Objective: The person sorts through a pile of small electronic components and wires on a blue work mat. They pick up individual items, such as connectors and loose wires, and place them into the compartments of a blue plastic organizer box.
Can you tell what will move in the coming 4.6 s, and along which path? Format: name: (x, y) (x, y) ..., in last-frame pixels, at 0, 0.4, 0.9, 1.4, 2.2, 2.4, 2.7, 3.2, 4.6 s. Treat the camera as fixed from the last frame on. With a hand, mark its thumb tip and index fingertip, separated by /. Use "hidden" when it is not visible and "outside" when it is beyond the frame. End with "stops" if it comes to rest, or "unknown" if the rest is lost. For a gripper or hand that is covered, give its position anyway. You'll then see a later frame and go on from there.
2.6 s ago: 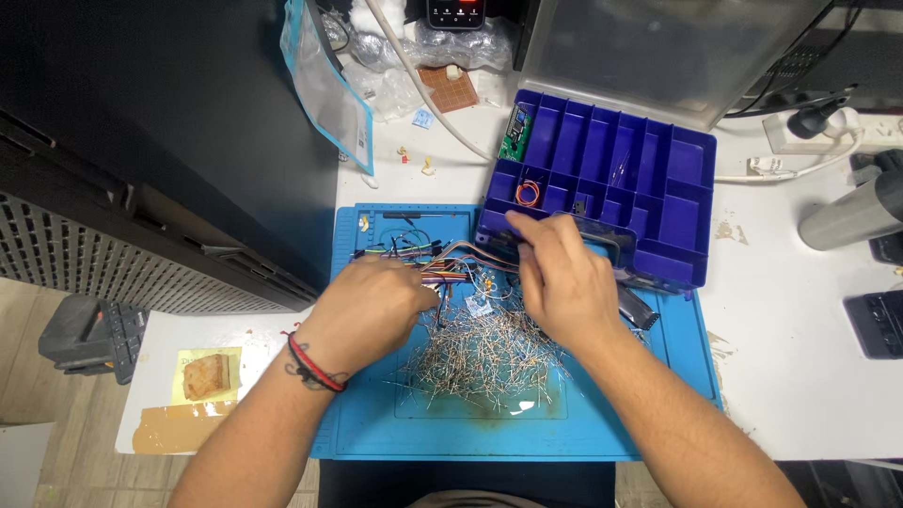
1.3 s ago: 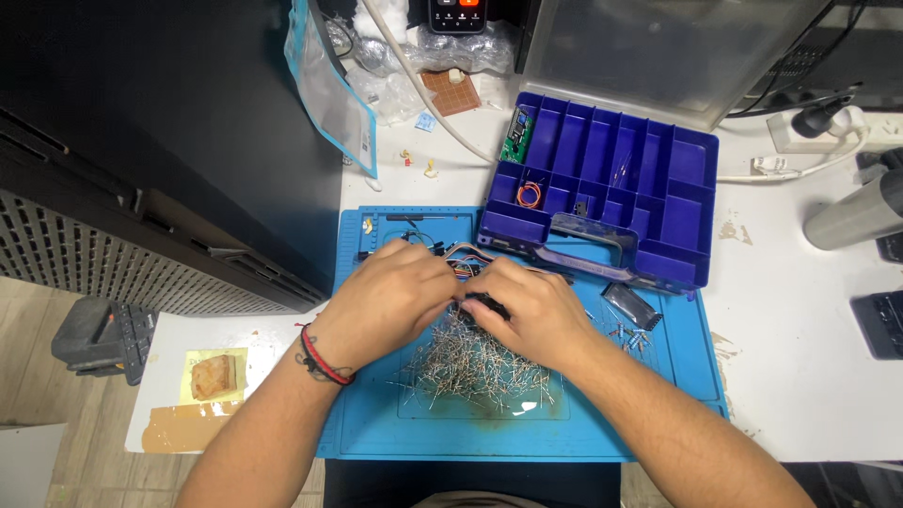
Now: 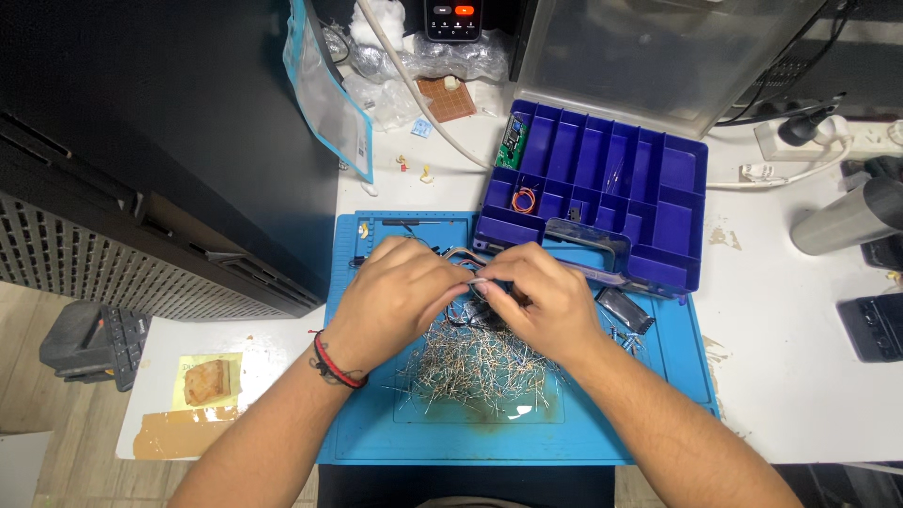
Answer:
small white rectangular connector: (477, 281) (490, 243) (504, 227) stops
black pin header strip: hidden hidden hidden hidden (492, 261) (510, 230) stops
left hand: (465, 288)/(474, 276) (456, 272)/(457, 243) (456, 275)/(459, 258) (472, 335)/(471, 311) (473, 289)/(474, 266) (468, 283)/(471, 260) (460, 276)/(465, 253) (427, 258)/(446, 242) (472, 286)/(479, 277)
right hand: (485, 276)/(481, 271) (519, 248)/(511, 240) (533, 233)/(522, 237) (523, 261)/(507, 264) (515, 257)/(511, 254) (525, 233)/(521, 226) (502, 267)/(499, 259) (455, 374)/(456, 349) (492, 291)/(492, 280)

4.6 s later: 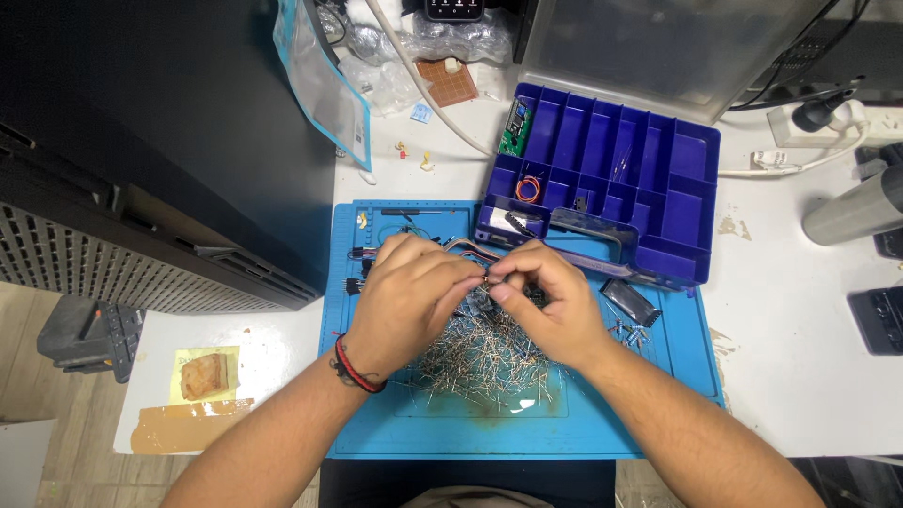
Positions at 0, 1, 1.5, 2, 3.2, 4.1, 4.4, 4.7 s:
small resistor with wire leads: (487, 279) (488, 284) (489, 282) (485, 282) (489, 284) (517, 257) (633, 159) (625, 165)
right hand: (495, 284)/(496, 273) (495, 281)/(495, 281) (502, 277)/(499, 283) (494, 280)/(490, 277) (497, 282)/(497, 281) (528, 252)/(524, 254) (636, 173)/(641, 169) (669, 152)/(673, 146)

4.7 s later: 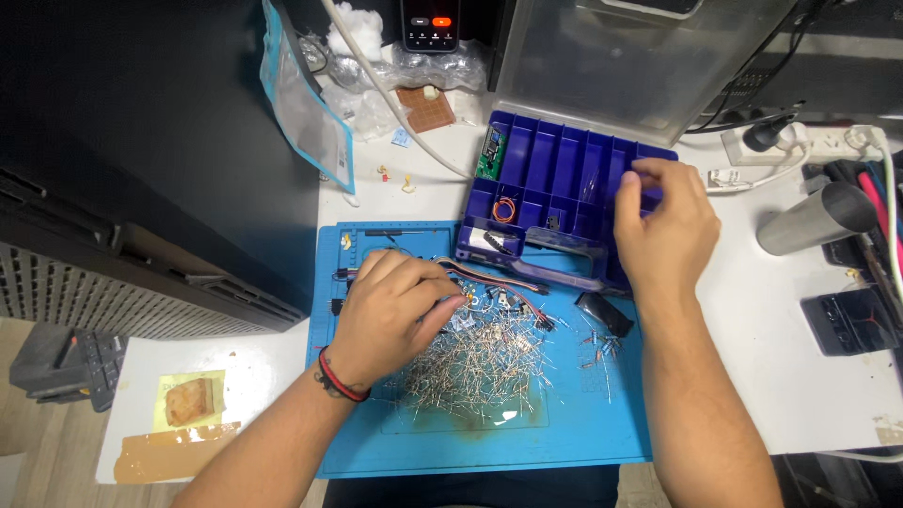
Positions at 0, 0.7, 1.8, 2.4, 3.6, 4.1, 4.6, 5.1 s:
left hand: (459, 297)/(455, 291) (436, 329)/(444, 321) (424, 292)/(436, 271) (427, 300)/(447, 303) (468, 313)/(470, 294) (465, 309)/(470, 302) stops
right hand: (631, 176)/(635, 170) (505, 279)/(500, 276) (489, 305)/(480, 299) (465, 375)/(463, 342) (481, 306)/(486, 300) (474, 304)/(474, 304) stops

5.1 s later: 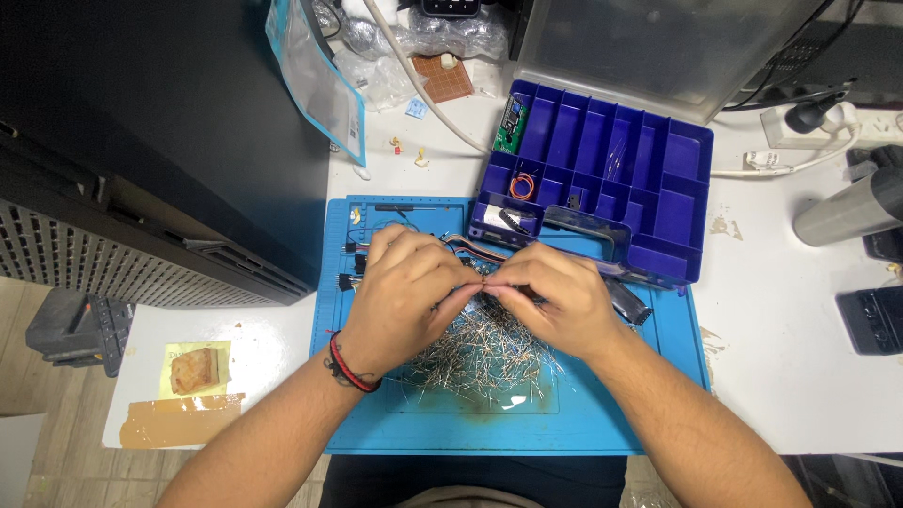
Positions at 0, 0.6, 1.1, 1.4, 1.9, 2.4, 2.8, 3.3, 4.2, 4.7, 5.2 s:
small resistor with wire leads: (484, 284) (486, 291) (486, 286) (485, 290) (489, 289) (485, 285) (537, 227) (619, 158) hidden hidden hidden
left hand: (476, 284)/(477, 277) (477, 286)/(478, 283) (476, 284)/(472, 279) (477, 286)/(473, 284) (482, 290)/(488, 288) (478, 283)/(481, 279) (463, 264)/(468, 261) (470, 274)/(473, 268) (470, 332)/(470, 324) (475, 292)/(470, 295) (481, 294)/(483, 285)
right hand: (488, 278)/(485, 282) (489, 291)/(491, 292) (495, 283)/(492, 284) (492, 288)/(489, 290) (496, 288)/(491, 287) (492, 279)/(487, 279) (544, 230)/(538, 226) (626, 165)/(633, 158) (519, 254)/(517, 254) (491, 293)/(492, 281) (492, 280)/(490, 283)

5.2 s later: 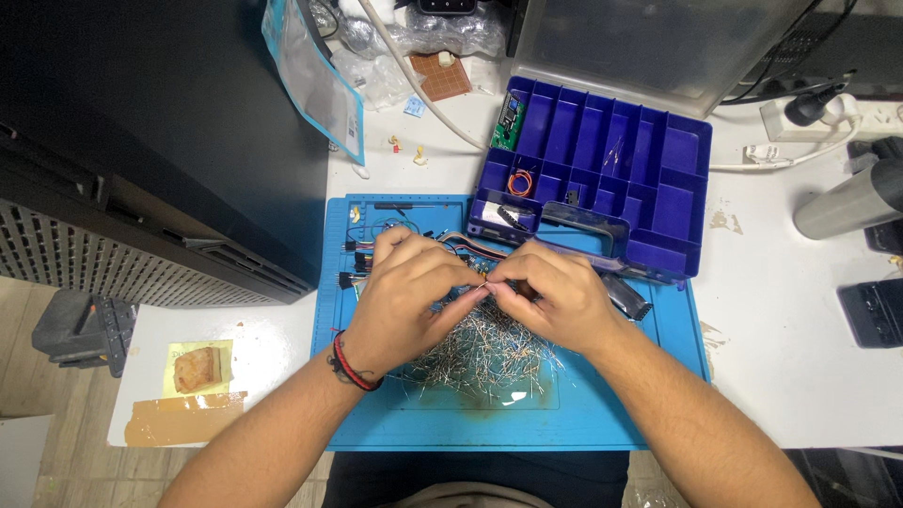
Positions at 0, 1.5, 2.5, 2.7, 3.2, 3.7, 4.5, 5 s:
small resistor with wire leads: (487, 284) (487, 279) (484, 278) (484, 277) (484, 280) (484, 284) (533, 252) (631, 145)
left hand: (479, 290)/(480, 281) (482, 283)/(485, 276) (475, 281)/(476, 273) (474, 279)/(475, 269) (473, 279)/(476, 274) (476, 281)/(477, 279) (451, 252)/(453, 251) (461, 259)/(461, 257)
right hand: (490, 276)/(488, 279) (490, 273)/(491, 274) (490, 274)/(492, 275) (490, 273)/(492, 275) (495, 270)/(492, 276) (487, 283)/(491, 286) (541, 245)/(548, 250) (643, 154)/(651, 151)

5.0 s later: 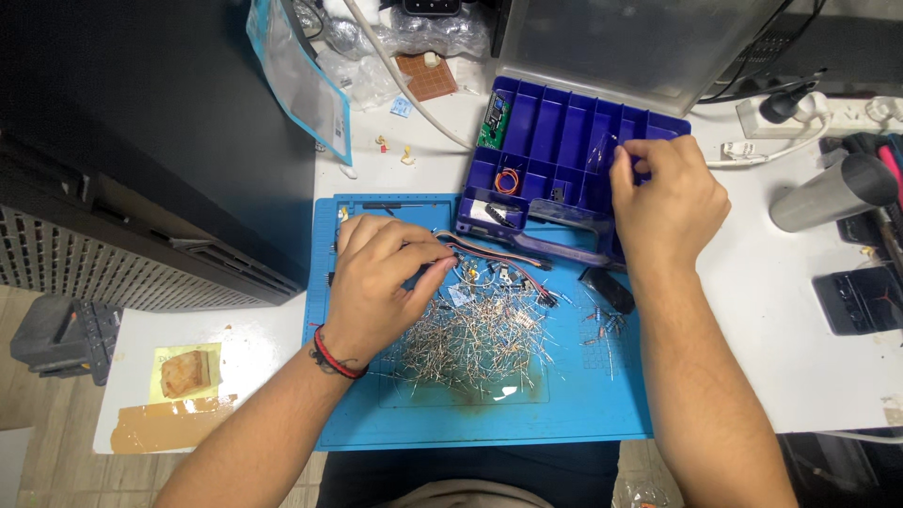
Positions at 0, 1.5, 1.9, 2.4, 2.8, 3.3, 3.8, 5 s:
tiny electronic component: hidden hidden hidden hidden hidden hidden (482, 280) (677, 146)
left hand: (450, 256)/(450, 254) (489, 330)/(492, 323) (478, 327)/(490, 310) (478, 304)/(498, 291) (478, 302)/(483, 302) (481, 311)/(479, 310) (472, 284)/(471, 282) (470, 285)/(465, 263)
right hand: (625, 151)/(633, 148) (519, 234)/(510, 228) (521, 233)/(512, 227) (523, 232)/(511, 226) (522, 231)/(510, 229) (521, 231)/(510, 228) (494, 268)/(487, 254) (681, 153)/(678, 150)

